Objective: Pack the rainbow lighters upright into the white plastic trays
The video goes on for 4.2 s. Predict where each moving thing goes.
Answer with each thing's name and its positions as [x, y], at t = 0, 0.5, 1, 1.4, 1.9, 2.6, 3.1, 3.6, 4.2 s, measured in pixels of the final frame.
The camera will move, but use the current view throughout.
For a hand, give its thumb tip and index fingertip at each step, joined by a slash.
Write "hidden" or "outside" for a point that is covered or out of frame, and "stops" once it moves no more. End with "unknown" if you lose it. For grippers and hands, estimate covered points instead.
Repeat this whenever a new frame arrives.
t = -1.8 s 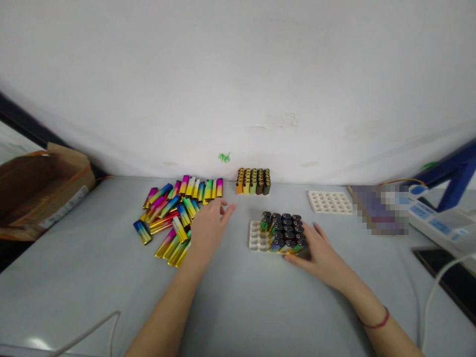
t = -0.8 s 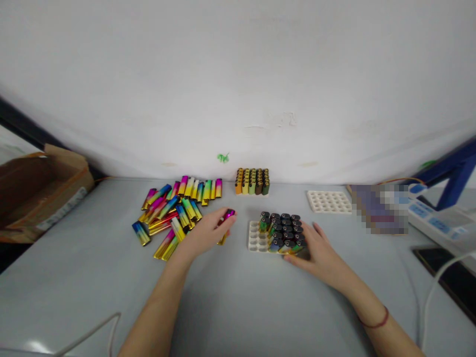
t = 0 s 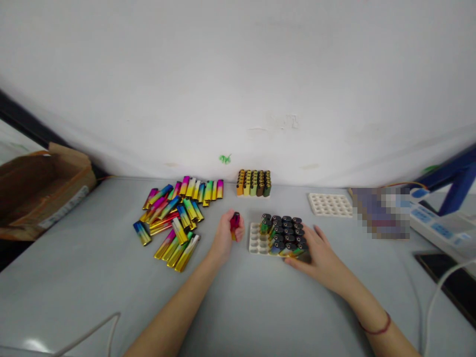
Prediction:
pink and gold lighter: [235, 225] [233, 224] [232, 223] [232, 224] [241, 219] [262, 234] [264, 234] stops
left hand: [235, 205]/[239, 226] [235, 211]/[238, 225] [232, 209]/[236, 223] [234, 211]/[236, 224] [242, 213]/[247, 215] [263, 238]/[263, 232] [266, 236]/[261, 235] [243, 227]/[250, 215] [191, 226]/[176, 233]

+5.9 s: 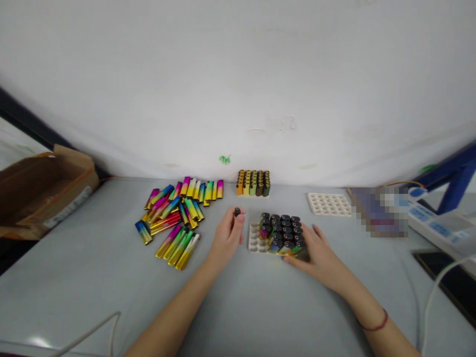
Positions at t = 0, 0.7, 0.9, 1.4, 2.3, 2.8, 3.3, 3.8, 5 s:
silver and gold lighter: [237, 220] [234, 224] [230, 227] [228, 223] [229, 225] [236, 220] [254, 231] [264, 239] [265, 238]
silver and gold lighter: [188, 251] [188, 251] [188, 251] [188, 251] [188, 251] [188, 251] [188, 251] [188, 251] [218, 256]
green and gold lighter: [181, 248] [181, 248] [181, 248] [181, 248] [181, 248] [181, 248] [181, 248] [181, 248] [211, 251]
green and gold lighter: [175, 244] [175, 244] [175, 244] [175, 244] [175, 244] [175, 244] [175, 244] [175, 244] [204, 246]
pink and gold lighter: [168, 241] [168, 241] [168, 241] [168, 241] [168, 241] [168, 241] [168, 241] [168, 241] [198, 241]
left hand: [241, 214]/[245, 214] [226, 203]/[240, 226] [226, 207]/[236, 232] [227, 208]/[231, 229] [226, 207]/[233, 228] [232, 206]/[242, 211] [252, 234]/[254, 227] [260, 242]/[263, 237] [215, 268]/[210, 244]

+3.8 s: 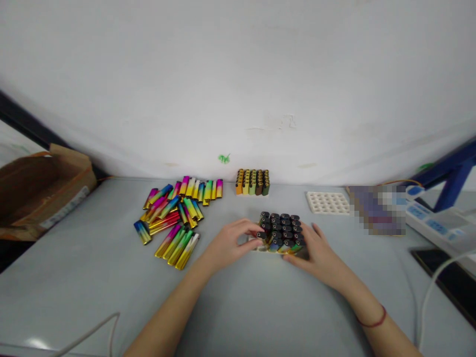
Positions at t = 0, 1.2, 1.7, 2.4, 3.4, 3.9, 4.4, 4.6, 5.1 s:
silver and gold lighter: [187, 251] [217, 255] [230, 221] [235, 214] [233, 213] [233, 214] [233, 215] [236, 217] [248, 228]
green and gold lighter: [180, 248] [211, 250] [224, 219] [223, 212] stops
green and gold lighter: [174, 244] [203, 245] [217, 216] [214, 211] stops
pink and gold lighter: [167, 241] [197, 241] [212, 213] [207, 210] stops
left hand: [260, 241]/[262, 235] [214, 267]/[210, 243] [228, 228]/[221, 212] [235, 215]/[232, 215] [232, 198]/[235, 219] [231, 200]/[236, 221] [231, 201]/[236, 220] [232, 201]/[244, 214] [248, 233]/[248, 226]

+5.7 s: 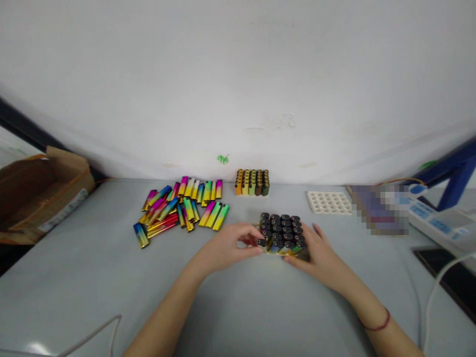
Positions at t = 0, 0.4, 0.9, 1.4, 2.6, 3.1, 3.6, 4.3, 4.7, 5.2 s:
green and gold lighter: [221, 217] [221, 217] [221, 217] [226, 215] [228, 219] [229, 219] [233, 220] [238, 215] [249, 215] [253, 220]
left hand: [262, 251]/[263, 245] [264, 252]/[258, 248] [234, 222]/[233, 222] [228, 219]/[225, 215] [230, 207]/[233, 222] [231, 206]/[234, 222] [236, 210]/[238, 222] [240, 206]/[244, 208] [252, 216]/[251, 210] [255, 221]/[261, 216]

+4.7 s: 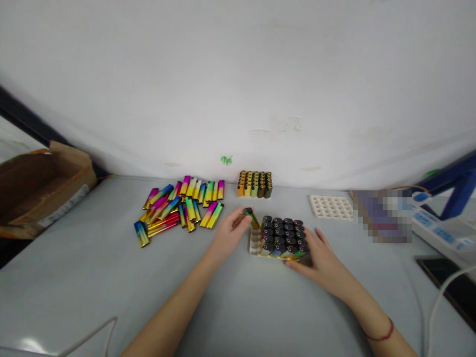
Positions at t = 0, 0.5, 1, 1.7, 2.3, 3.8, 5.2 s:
green and gold lighter: [214, 216] [214, 216] [214, 216] [220, 212] [229, 207] [226, 217] [247, 225]
left hand: [255, 218]/[253, 211] [257, 223]/[263, 219] [239, 218]/[245, 204] [225, 212]/[216, 211] [227, 203]/[232, 211] [224, 201]/[230, 222] [246, 228]/[248, 222]

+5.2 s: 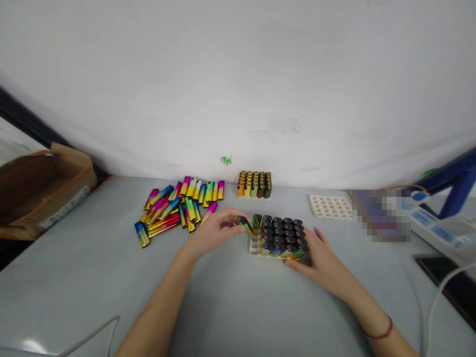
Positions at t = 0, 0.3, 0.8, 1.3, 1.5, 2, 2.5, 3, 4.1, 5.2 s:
pink and gold lighter: [210, 211] [210, 211] [210, 211] [210, 211] [214, 211] [221, 206] [226, 218] [222, 218] [230, 213] [258, 232]
left hand: [246, 228]/[248, 221] [249, 230]/[252, 223] [254, 232]/[252, 226] [211, 209]/[208, 209] [213, 213]/[207, 213] [229, 204]/[228, 206] [227, 204]/[229, 223] [223, 203]/[226, 219] [231, 203]/[235, 207] [255, 238]/[249, 232]

